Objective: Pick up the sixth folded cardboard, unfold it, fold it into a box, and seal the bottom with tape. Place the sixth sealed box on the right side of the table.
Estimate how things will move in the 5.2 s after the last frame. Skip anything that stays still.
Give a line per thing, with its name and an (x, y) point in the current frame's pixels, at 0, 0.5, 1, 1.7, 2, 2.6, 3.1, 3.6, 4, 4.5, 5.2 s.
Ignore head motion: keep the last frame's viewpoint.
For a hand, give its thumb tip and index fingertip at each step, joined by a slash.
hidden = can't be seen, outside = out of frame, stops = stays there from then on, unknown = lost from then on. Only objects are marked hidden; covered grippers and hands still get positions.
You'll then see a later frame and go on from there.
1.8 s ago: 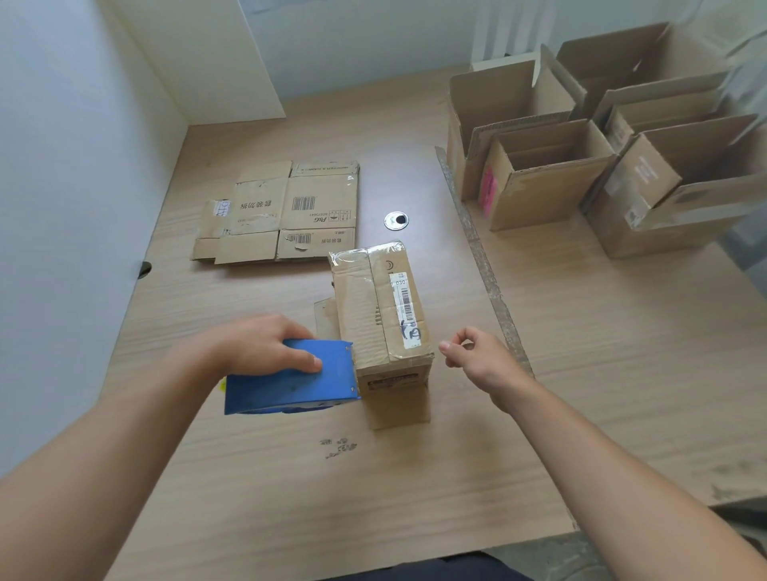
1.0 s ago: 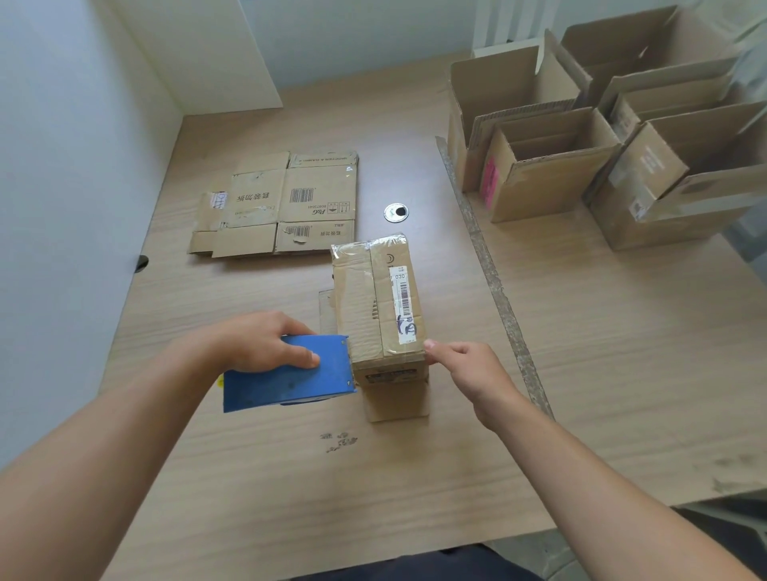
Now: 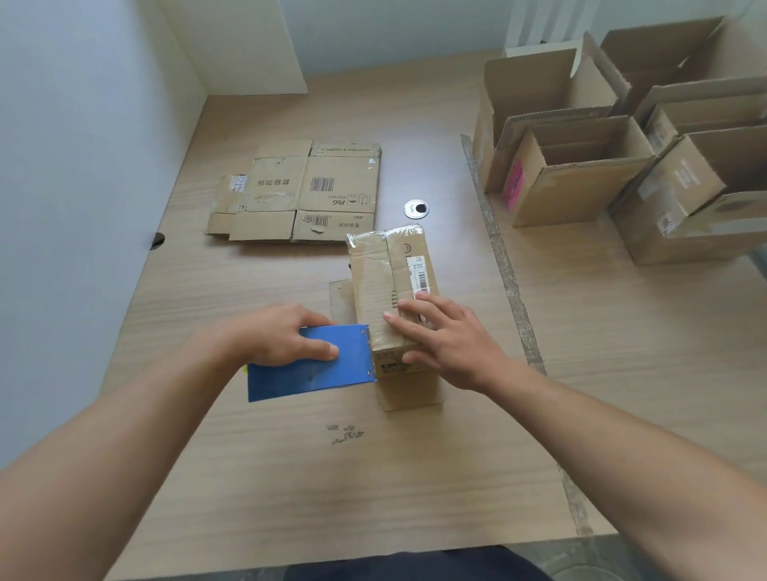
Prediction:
blue tape dispenser: (310, 364) (306, 367) (287, 376) (322, 369) (314, 386) (305, 355) (287, 368) stops
cardboard box with black oval logo: (393, 305) (389, 302) (374, 301) (371, 303) (364, 305) (371, 313) (386, 310) (391, 307) (394, 307) (398, 304) (403, 302)
left hand: (335, 350)/(344, 338) (320, 353)/(338, 338) (293, 355)/(304, 356) (329, 349)/(331, 351) (322, 362)/(318, 356) (312, 366)/(303, 331) (359, 362)/(365, 317) (377, 362)/(374, 319) (379, 355)/(371, 317) (401, 352)/(359, 305) (373, 350)/(363, 310)
right hand: (405, 352)/(391, 314) (389, 344)/(383, 318) (388, 343)/(383, 316) (386, 341)/(381, 317) (381, 340)/(377, 314) (392, 356)/(379, 323) (411, 356)/(393, 330) (414, 353)/(421, 295) (423, 338)/(449, 295) (419, 335)/(433, 315) (434, 352)/(432, 323)

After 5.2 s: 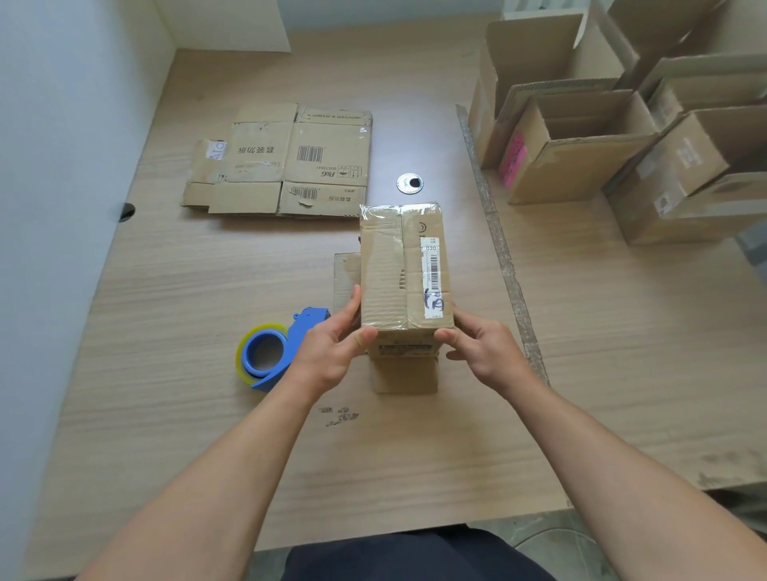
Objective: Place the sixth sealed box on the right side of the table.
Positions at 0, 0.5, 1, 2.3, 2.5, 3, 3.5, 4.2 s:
cardboard box with black oval logo: (404, 281) (430, 325) (426, 340) (427, 335) (429, 333) (426, 336) (435, 336) (457, 320)
left hand: (371, 331)/(360, 290) (375, 326)/(381, 298) (366, 317)/(362, 313) (366, 297)/(363, 298) (414, 330)/(353, 295) (374, 326)/(346, 296) (361, 332)/(371, 320) (398, 324)/(379, 294)
right hand: (434, 332)/(431, 303) (480, 288)/(517, 251) (469, 280)/(467, 255) (478, 270)/(477, 288) (481, 273)/(477, 282) (470, 314)/(495, 275) (509, 308)/(505, 292) (562, 278)/(522, 287)

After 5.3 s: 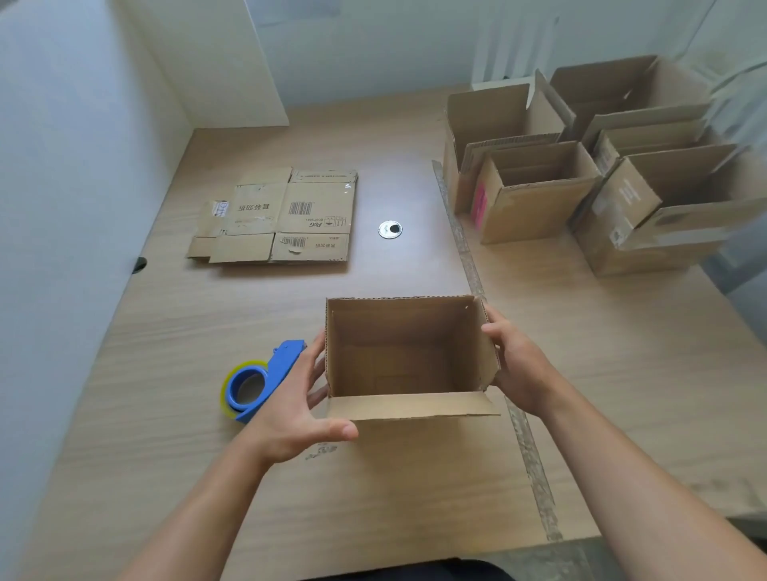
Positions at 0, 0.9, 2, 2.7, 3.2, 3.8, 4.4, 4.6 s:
cardboard box with black oval logo: (409, 357) (393, 353) (528, 302) (537, 229) (530, 236) (550, 232) stops
left hand: (363, 432)/(339, 331) (356, 395)/(345, 368) (411, 319)/(410, 285) (476, 263)/(471, 241) (501, 263)/(491, 240) (506, 261)/(485, 239) (401, 267)/(391, 249) (331, 280)/(323, 264)
right hand: (480, 339)/(453, 302) (482, 403)/(471, 357) (557, 341)/(621, 305) (588, 244)/(626, 209) (578, 256)/(604, 230) (591, 255)/(606, 256) (459, 269)/(458, 263) (387, 266)/(393, 261)

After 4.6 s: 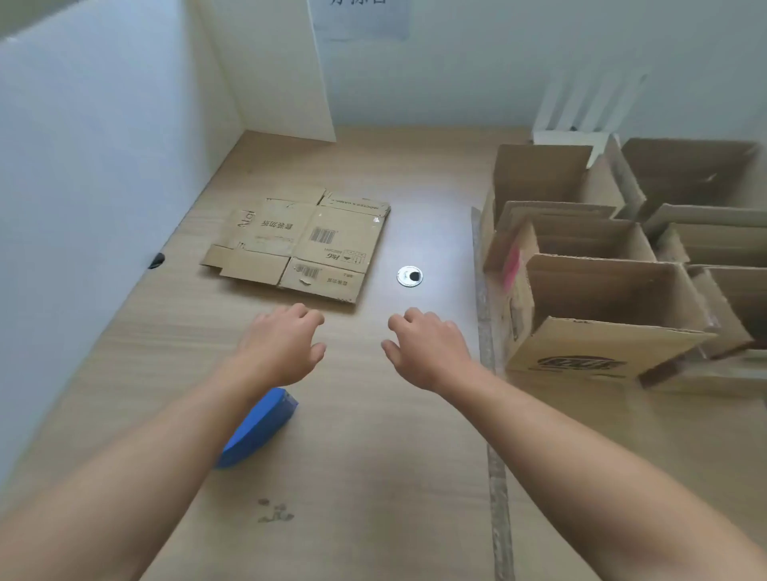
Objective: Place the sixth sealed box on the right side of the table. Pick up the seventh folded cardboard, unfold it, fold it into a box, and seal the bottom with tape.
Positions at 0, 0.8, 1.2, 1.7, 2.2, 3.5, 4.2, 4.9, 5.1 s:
P&G cardboard box: (306, 243) (304, 240) (318, 257) (333, 256) (378, 418) (347, 493) (346, 483) (374, 452) (363, 468)
left hand: (323, 336)/(321, 314) (248, 251)/(240, 236) (267, 245)/(243, 237) (271, 282)/(271, 245) (290, 489)/(309, 370) (278, 512)/(293, 428) (273, 486)/(274, 386) (331, 468)/(325, 396) (313, 492)/(310, 417)
right hand: (386, 335)/(395, 326) (344, 252)/(375, 244) (361, 261)/(390, 268) (366, 294)/(401, 281) (430, 441)/(470, 388) outside/(408, 464) (386, 483)/(435, 409) (419, 426)/(453, 373) (407, 451)/(445, 395)

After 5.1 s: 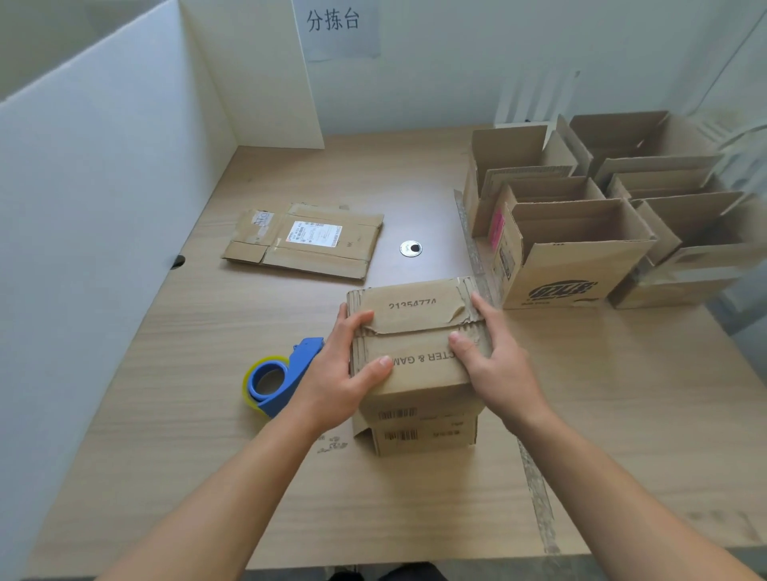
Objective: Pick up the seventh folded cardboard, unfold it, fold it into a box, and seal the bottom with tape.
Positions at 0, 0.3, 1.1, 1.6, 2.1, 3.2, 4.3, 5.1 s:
blue tape dispenser: (282, 379) (282, 379) (282, 379) (280, 366) (279, 343) (355, 367) (363, 371) (365, 372)
P&G cardboard box: (417, 359) (395, 378) (393, 394) (378, 388) (376, 390) (406, 402) stops
left hand: (391, 361)/(378, 313) (356, 378)/(340, 341) (354, 391)/(353, 357) (300, 375)/(289, 340) (281, 350)/(262, 307) (349, 400)/(376, 352) (357, 394)/(386, 347) (373, 397)/(391, 341)
right hand: (452, 331)/(473, 291) (414, 341)/(427, 297) (375, 396)/(378, 356) (370, 388)/(377, 362) (379, 373)/(375, 355) (406, 358)/(399, 333) (457, 351)/(468, 363) (430, 351)/(448, 360)

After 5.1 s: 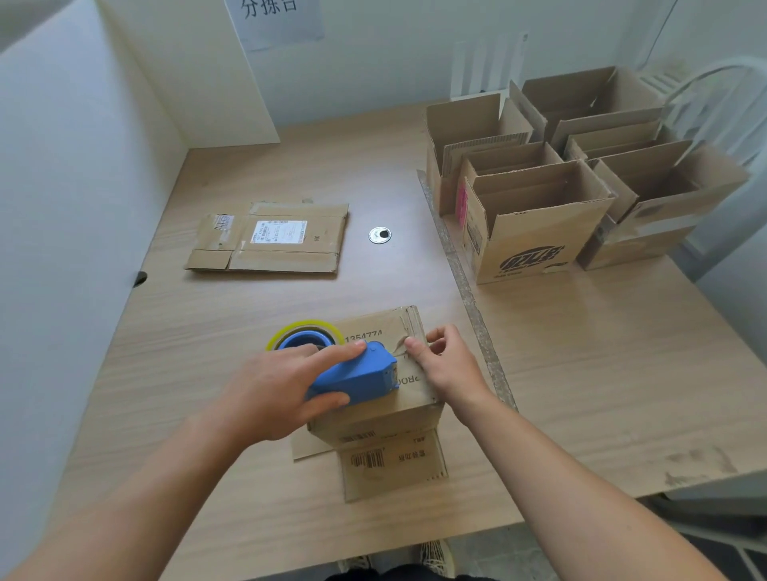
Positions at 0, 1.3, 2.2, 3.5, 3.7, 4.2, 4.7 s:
blue tape dispenser: (338, 368) (234, 401) (229, 412) (200, 377) (204, 366) (218, 364) (232, 374)
P&G cardboard box: (381, 395) (318, 383) (292, 378) (293, 337) (279, 328) (286, 322) (291, 321)
left hand: (348, 392)/(360, 333) (254, 384)/(277, 376) (258, 397)/(276, 389) (216, 385)/(215, 332) (222, 399)/(232, 348) (236, 398)/(244, 349) (235, 405)/(249, 345)
right hand: (405, 336)/(425, 343) (346, 371)/(356, 359) (313, 396)/(313, 359) (357, 355)/(312, 333) (323, 352)/(302, 312) (296, 361)/(281, 357) (304, 346)/(306, 355)

